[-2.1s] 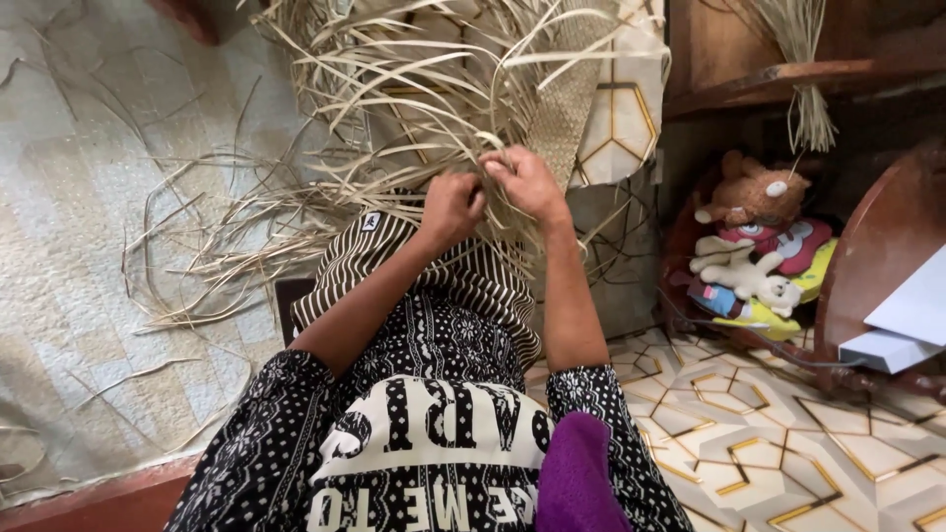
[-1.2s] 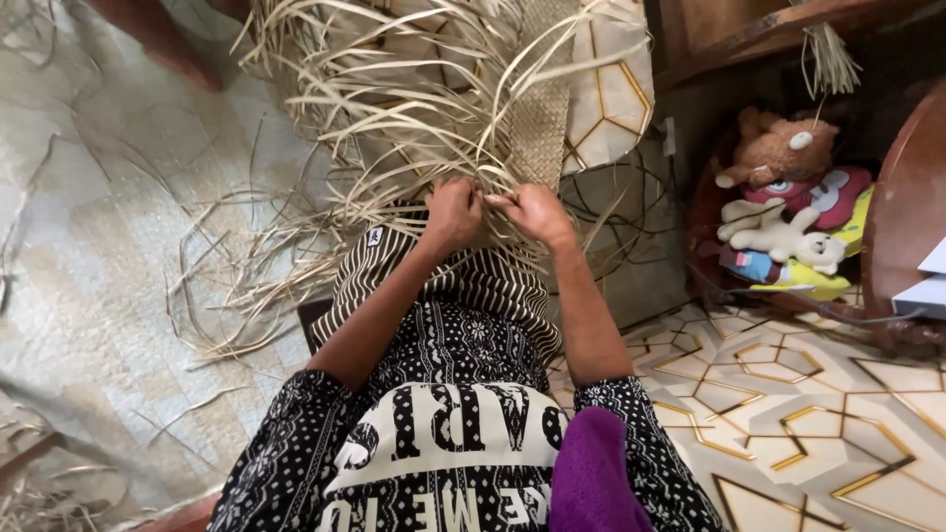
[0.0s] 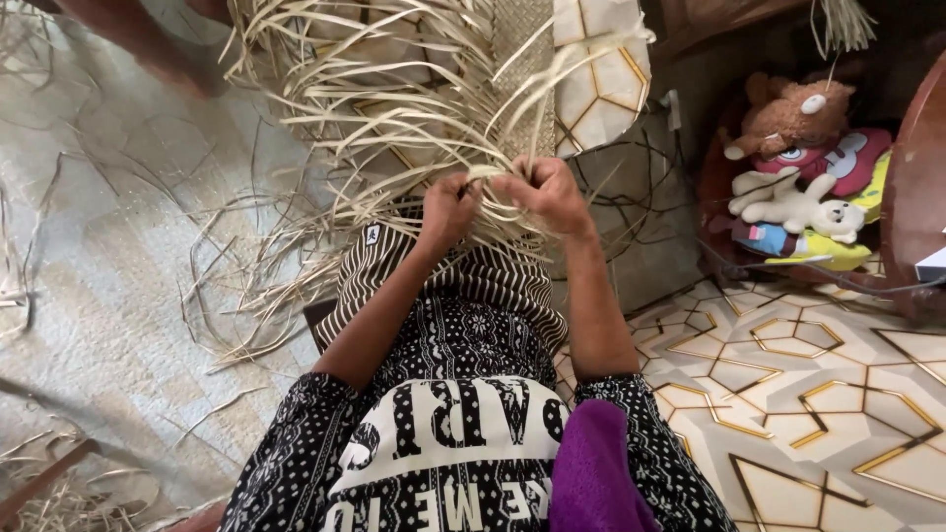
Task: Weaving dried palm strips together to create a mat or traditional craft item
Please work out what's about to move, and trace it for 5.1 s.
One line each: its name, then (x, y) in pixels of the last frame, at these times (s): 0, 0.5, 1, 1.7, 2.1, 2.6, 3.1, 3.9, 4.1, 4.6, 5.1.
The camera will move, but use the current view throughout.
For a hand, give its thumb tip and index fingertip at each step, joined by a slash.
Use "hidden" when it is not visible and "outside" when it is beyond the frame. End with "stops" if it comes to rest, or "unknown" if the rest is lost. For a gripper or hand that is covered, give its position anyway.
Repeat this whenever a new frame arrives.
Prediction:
left hand: (480, 188)/(481, 189) (482, 190)/(477, 206) (477, 186)/(473, 210) (486, 185)/(486, 190) (484, 191)/(482, 198) (483, 186)/(489, 193) (488, 185)/(493, 184) (492, 181)/(498, 189) (497, 183)/(504, 181) (490, 186)/(506, 168) (500, 178)/(507, 176)
right hand: (488, 189)/(510, 202) (474, 189)/(485, 193) (483, 200)/(491, 188) (490, 199)/(500, 200) (494, 190)/(504, 180) (496, 203)/(510, 202) (501, 190)/(525, 198) (498, 173)/(494, 163) (497, 191)/(502, 181) (503, 192)/(532, 183) (505, 180)/(498, 177)

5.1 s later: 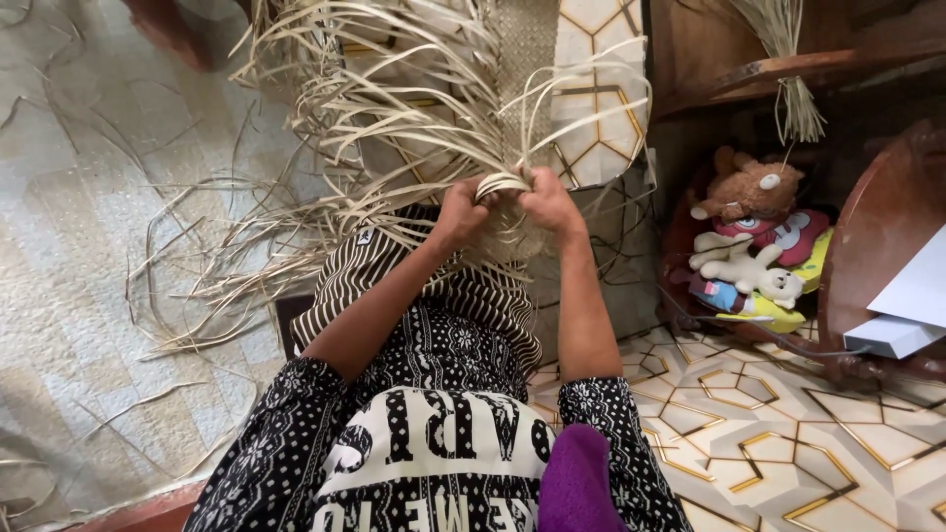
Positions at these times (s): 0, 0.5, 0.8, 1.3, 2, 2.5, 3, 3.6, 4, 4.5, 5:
left hand: (502, 196)/(508, 196) (491, 198)/(493, 207) (498, 199)/(506, 194) (493, 201)/(508, 193) (496, 193)/(493, 196) (496, 187)/(494, 192) (490, 195)/(502, 183) (488, 193)/(490, 179) (478, 190)/(481, 181) (465, 190)/(477, 186) (470, 196)/(470, 192)
right hand: (507, 199)/(501, 196) (496, 192)/(502, 186) (503, 213)/(511, 209) (513, 201)/(516, 197) (511, 163)/(511, 164) (503, 162)/(498, 162) (501, 194)/(506, 166) (485, 202)/(490, 175) (617, 173)/(616, 157) (772, 314)/(765, 344) (451, 224)/(462, 212)

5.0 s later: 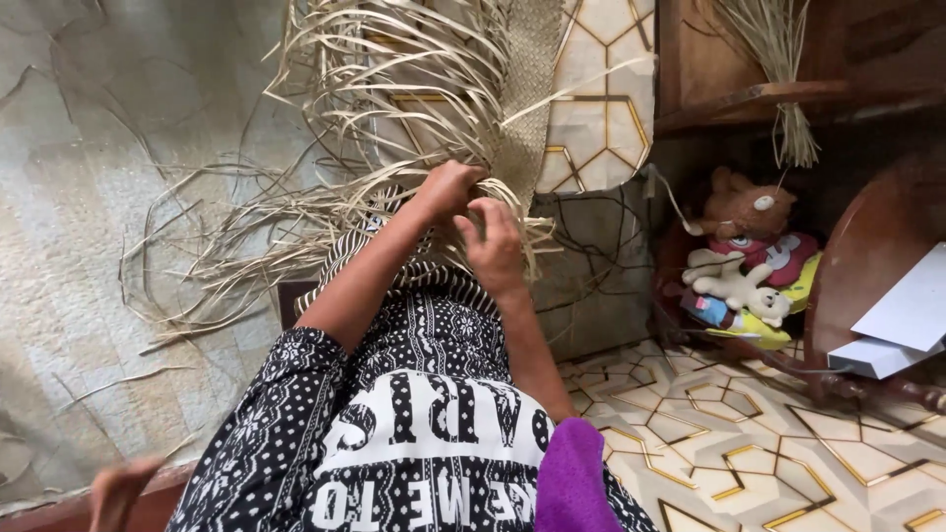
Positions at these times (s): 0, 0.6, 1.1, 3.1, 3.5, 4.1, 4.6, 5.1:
partly woven palm mat with loose strips: (488, 121) (489, 105) (490, 105) (449, 136) (426, 115) (424, 113) (417, 98) (414, 89)
right hand: (462, 217)/(473, 205) (428, 239)/(486, 207) (421, 240)/(475, 200) (424, 229)/(451, 187) (416, 230)/(434, 193) (405, 244)/(421, 203) (412, 241)/(432, 196) (410, 222)/(434, 178)

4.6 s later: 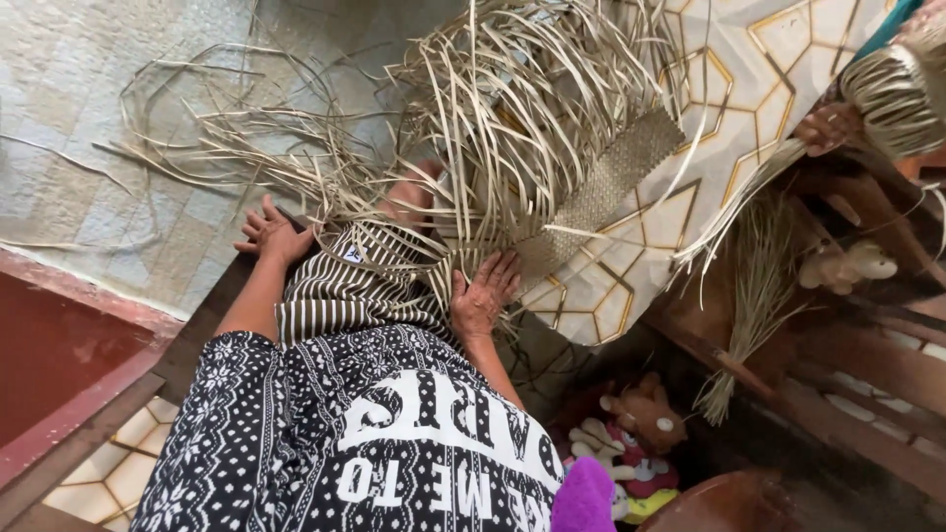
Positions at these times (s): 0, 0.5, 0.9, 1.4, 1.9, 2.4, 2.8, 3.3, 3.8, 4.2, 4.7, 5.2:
partly woven palm mat with loose strips: (544, 177) (548, 171) (551, 176) (540, 202) (536, 211) (533, 215) (528, 215) (526, 212) (526, 212) (528, 213) (532, 205) (541, 199)
left hand: (315, 225)/(265, 196) (324, 218)/(280, 199) (379, 163)/(384, 146) (488, 304)/(510, 266) (489, 296)/(509, 269) (486, 291)/(509, 274) (472, 267)/(483, 268) (402, 326)/(415, 300) (335, 182)/(349, 189) (233, 188)/(193, 208) (488, 292)/(508, 266) (489, 292)/(499, 277)
right hand: (452, 271)/(496, 251) (463, 257)/(508, 241) (467, 253)/(512, 239) (477, 301)/(513, 284) (492, 350)/(500, 344) (489, 418)/(520, 398) (504, 267)/(503, 256) (505, 266)/(505, 259) (509, 267)/(509, 259) (505, 268)/(509, 255) (517, 255)/(518, 241) (512, 255)/(507, 236)

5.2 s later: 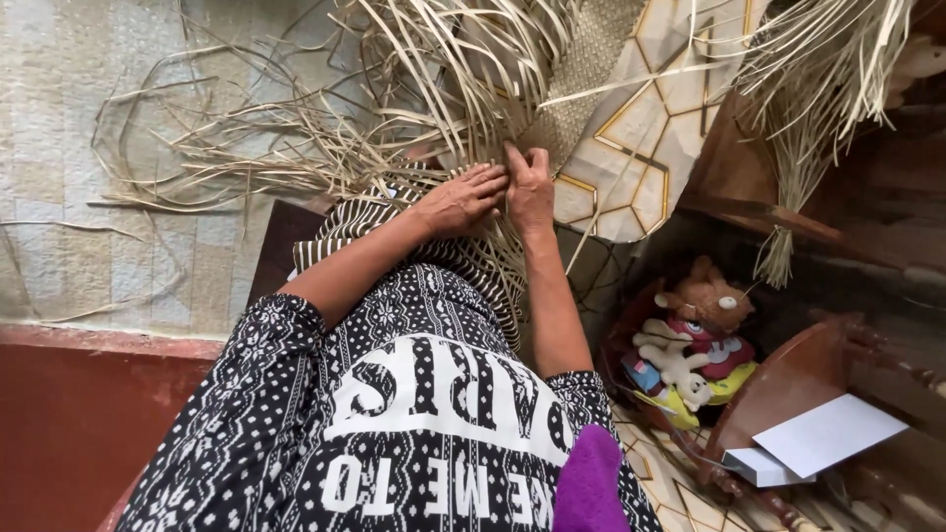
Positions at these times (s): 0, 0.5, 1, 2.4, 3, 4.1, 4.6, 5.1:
partly woven palm mat with loose strips: (529, 92) (535, 89) (543, 101) (546, 124) (539, 120) (532, 132) (527, 133) (538, 126)
left hand: (502, 212)/(508, 193) (504, 210)/(514, 187) (504, 209)/(517, 191) (90, 289)/(69, 295) (489, 191)/(465, 197) (480, 206)/(489, 204) (486, 202)/(480, 218) (483, 206)/(481, 218)
right hand: (515, 166)/(504, 146) (516, 173)/(521, 168) (517, 189)/(522, 181) (532, 193)/(538, 175) (532, 183)/(536, 170) (479, 183)/(484, 189) (565, 120)/(576, 122) (612, 81)/(614, 87)

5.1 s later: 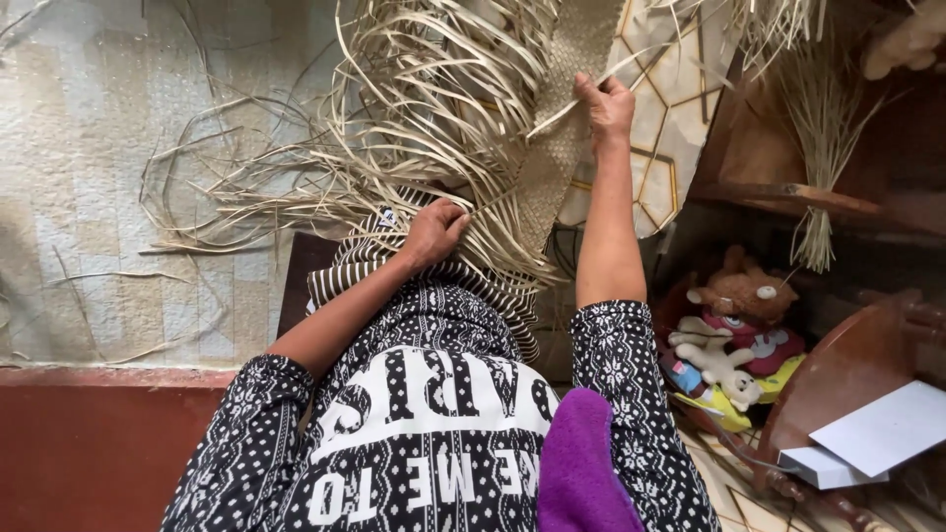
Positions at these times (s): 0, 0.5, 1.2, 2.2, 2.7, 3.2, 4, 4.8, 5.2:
partly woven palm mat with loose strips: (514, 133) (591, 157) (556, 154) (550, 163) (555, 162) (550, 157) (545, 151) stops
left hand: (470, 217)/(470, 229) (518, 206)/(510, 206) (492, 225)/(495, 225) (485, 231)/(490, 227) (499, 233)/(495, 230) (499, 217)/(497, 217) (497, 219)/(495, 223) (500, 219)/(497, 220) (499, 222)/(505, 217)
right hand: (583, 79)/(587, 85) (680, 169)/(684, 177) (502, 208)/(498, 204) (488, 222)/(490, 205) (510, 248)/(514, 241) (508, 232)/(510, 232) (498, 229)/(507, 219) (507, 224)/(512, 221) (506, 214)/(511, 202)

